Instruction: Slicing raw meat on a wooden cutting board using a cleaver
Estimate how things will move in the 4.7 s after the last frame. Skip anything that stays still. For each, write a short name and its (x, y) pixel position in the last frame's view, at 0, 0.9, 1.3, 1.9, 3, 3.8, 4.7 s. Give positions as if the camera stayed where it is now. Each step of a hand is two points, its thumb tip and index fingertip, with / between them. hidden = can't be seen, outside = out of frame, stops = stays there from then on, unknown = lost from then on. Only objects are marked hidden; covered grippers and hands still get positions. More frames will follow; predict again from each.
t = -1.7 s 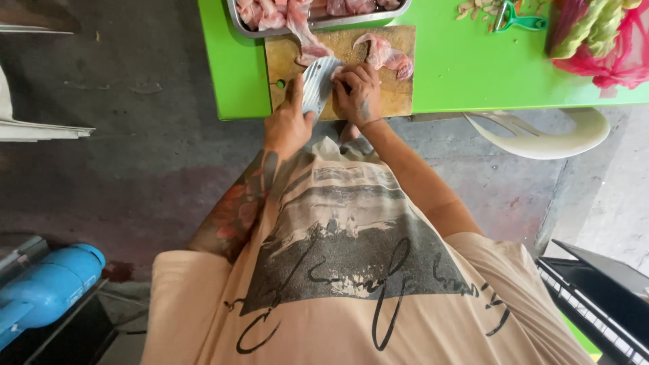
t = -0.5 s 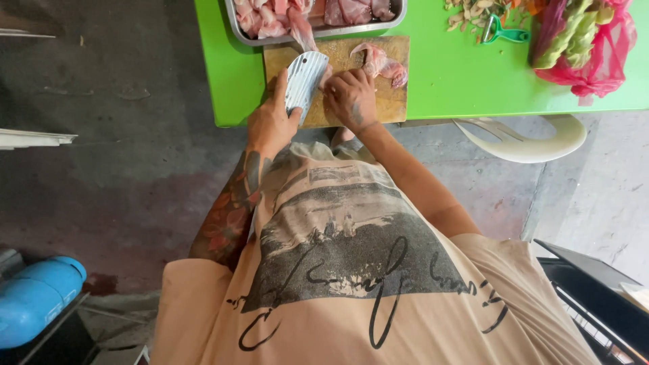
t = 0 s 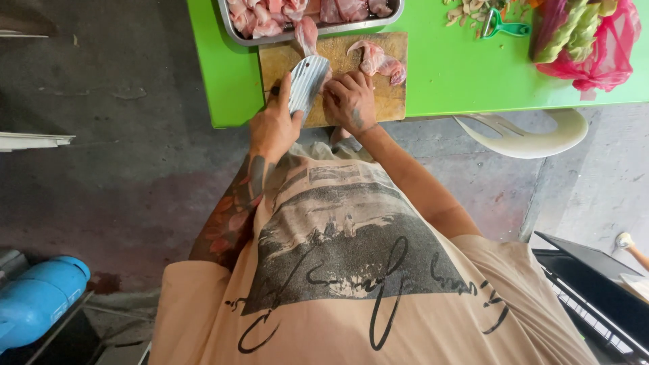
ribbed steel cleaver: (307, 84) (326, 61) (302, 108) (324, 58) (281, 86) (335, 62) (335, 56)
long strip of raw meat: (308, 43) (313, 44) (319, 61) (315, 41) (315, 55) (333, 47) (325, 56)
left hand: (303, 111)/(290, 69) (315, 94)/(304, 56) (293, 134)/(283, 94) (310, 85)/(308, 51) (277, 118)/(261, 83) (314, 86)/(325, 55) (317, 89)/(331, 58)
right hand: (325, 91)/(326, 87) (325, 88)/(329, 89) (351, 76)/(356, 77) (326, 78)/(330, 77) (313, 83)/(313, 81) (324, 97)/(322, 96) (329, 80)/(331, 77)

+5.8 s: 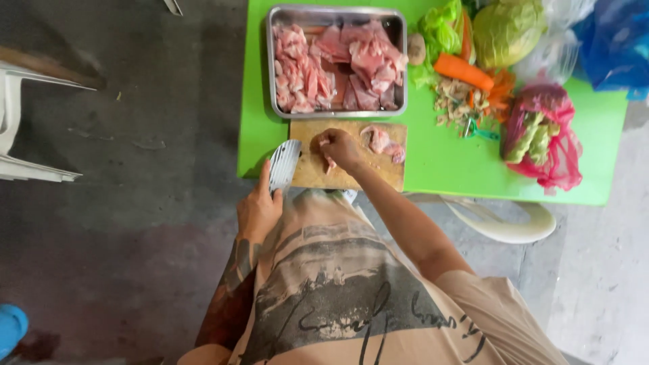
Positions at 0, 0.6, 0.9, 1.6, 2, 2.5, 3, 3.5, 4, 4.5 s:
ribbed steel cleaver: (283, 165) (275, 158) (287, 152) (304, 149) (304, 152) (287, 158) (315, 160) (329, 158) (329, 163) (327, 169)
ragged fatty piece of raw meat: (383, 144) (383, 144) (382, 142) (378, 139) (378, 139) (384, 102) (339, 148) (330, 136) stops
left hand: (279, 193)/(268, 160) (270, 184)/(259, 154) (279, 176)/(271, 145) (296, 174)/(290, 142) (297, 175)/(291, 143) (282, 182)/(269, 154) (306, 181)/(297, 149) (319, 176)/(316, 144) (319, 181)/(315, 150) (321, 186)/(315, 155)
right hand: (321, 141)/(321, 138) (276, 80)/(287, 49) (279, 81)/(286, 52) (381, 153)/(391, 146) (381, 145)/(387, 149) (382, 126)/(380, 125) (349, 165)/(351, 161) stops

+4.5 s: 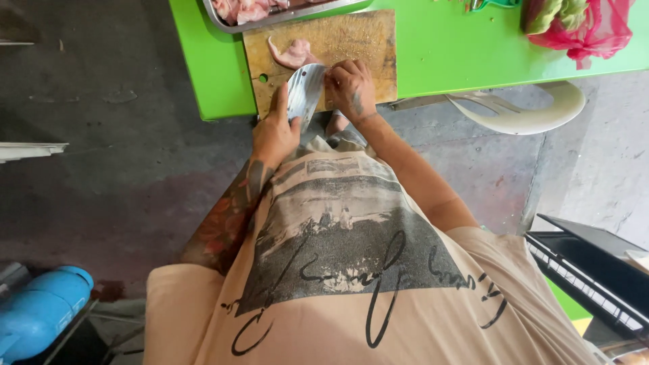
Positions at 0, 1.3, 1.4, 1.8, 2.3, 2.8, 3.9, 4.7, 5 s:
ribbed steel cleaver: (303, 92) (296, 63) (300, 61) (309, 50) (310, 59) (282, 67) (296, 78) (278, 73) (279, 70)
ragged fatty piece of raw meat: (298, 55) (312, 66) (314, 68) (315, 69) (284, 57) (305, 59) (306, 51) (299, 61) (302, 62)
left hand: (300, 114)/(285, 78) (292, 92)/(272, 54) (293, 90)/(274, 52) (302, 83)/(284, 43) (304, 90)/(288, 52) (277, 98)/(259, 61) (291, 107)/(276, 69) (277, 103)/(255, 67) (277, 100)/(254, 63)
right hand: (328, 77)/(330, 78) (316, 70)/(316, 65) (317, 70)/(317, 65) (320, 69)/(319, 71) (325, 62)/(325, 64) (311, 64)/(314, 60) (324, 55)/(326, 61) (303, 61)/(303, 58) (300, 64)/(303, 56)

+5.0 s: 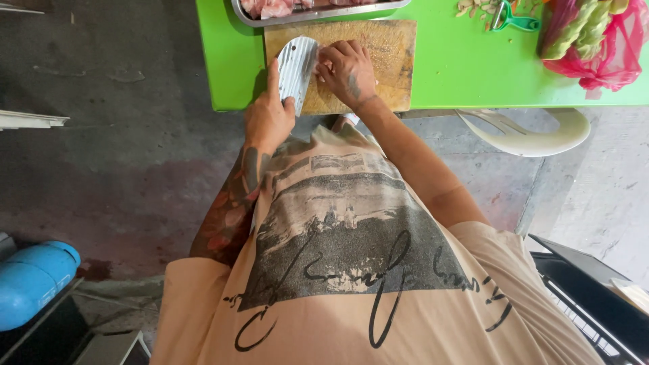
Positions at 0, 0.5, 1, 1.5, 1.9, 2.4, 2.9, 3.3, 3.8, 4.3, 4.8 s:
ribbed steel cleaver: (296, 69) (298, 77) (308, 57) (321, 46) (323, 46) (278, 94) (267, 91) (251, 87) (252, 77) (231, 89) (228, 76)
ragged fatty piece of raw meat: (320, 64) (321, 66) (324, 70) (326, 70) (326, 69) (361, 56) (318, 53) hidden hidden hidden hidden
left hand: (290, 98)/(272, 60) (296, 103)/(275, 67) (305, 91)/(284, 55) (314, 81)/(297, 45) (314, 79)/(301, 43) (277, 124)/(256, 88) (265, 122)/(240, 86) (253, 117)/(225, 85) (251, 110)/(228, 71) (231, 120)/(207, 79) (237, 110)/(200, 78)
right hand: (317, 65)/(322, 58) (320, 64)/(322, 62) (324, 67)/(324, 68) (327, 68)/(327, 70) (330, 68)/(328, 68) (370, 63)/(373, 54) (318, 52)/(323, 51) outside (338, 78)/(337, 74) (322, 67)/(320, 56) outside

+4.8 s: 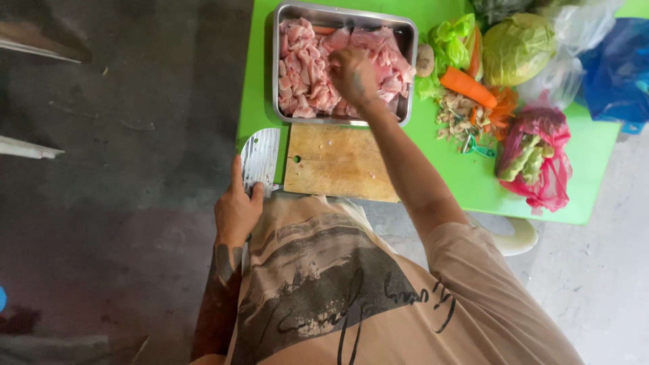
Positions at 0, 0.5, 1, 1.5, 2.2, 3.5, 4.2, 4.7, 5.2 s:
ribbed steel cleaver: (260, 158) (266, 168) (261, 172) (269, 166) (291, 160) (303, 164) (329, 153) (336, 153) (309, 185)
lean pink slice of raw meat: (345, 43) (339, 41) (351, 19) (419, 32) (391, 40) (337, 160) (344, 164) (346, 167) (341, 162)
left hand: (260, 185)/(236, 156) (270, 194)/(243, 170) (265, 198)/(239, 174) (271, 193)/(246, 168) (285, 185)/(272, 154) (292, 184)/(283, 152) (321, 174)/(312, 145) (325, 175)/(319, 145) (300, 205)/(292, 172)
right hand: (330, 63)/(326, 62) (350, 48)/(347, 39) (361, 14)/(364, 23) (434, 1)/(447, 18) (392, 34)/(388, 41) (349, 164)/(349, 162) (343, 164)/(345, 162) (343, 163)/(346, 164) (357, 162)/(357, 160)

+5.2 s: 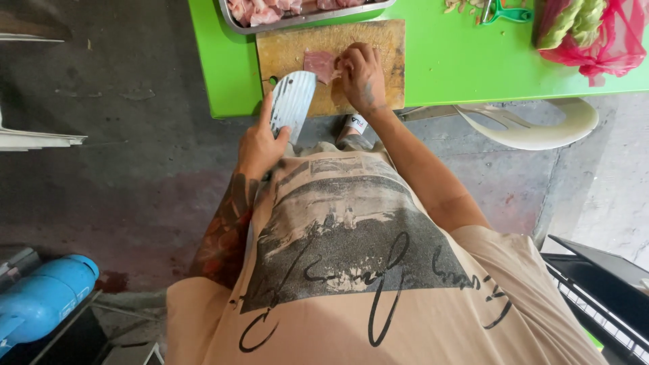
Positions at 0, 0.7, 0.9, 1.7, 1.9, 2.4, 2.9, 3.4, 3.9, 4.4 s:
ribbed steel cleaver: (292, 102) (304, 67) (301, 89) (267, 109) (260, 114) (250, 121) (254, 103) (255, 93) (273, 90) (289, 85)
lean pink slice of raw meat: (322, 66) (324, 68) (320, 60) (309, 66) outside hidden hidden hidden hidden hidden
fat-edged slice of raw meat: hidden hidden hidden hidden hidden outside outside outside (321, 49) (309, 59)
left hand: (287, 127)/(269, 91) (301, 97)/(282, 60) (297, 116)/(281, 80) (270, 139)/(244, 105) (262, 141)/(236, 111) (254, 147)/(227, 119) (258, 133)/(230, 102) (259, 122)/(231, 89) (271, 120)/(247, 84) (283, 112)/(268, 77)
right hand: (345, 63)/(342, 60) (321, 70)/(321, 64) (322, 65)/(326, 65) (304, 65)/(308, 61) outside outside outside outside (325, 32)/(322, 31) (330, 81)/(333, 75)

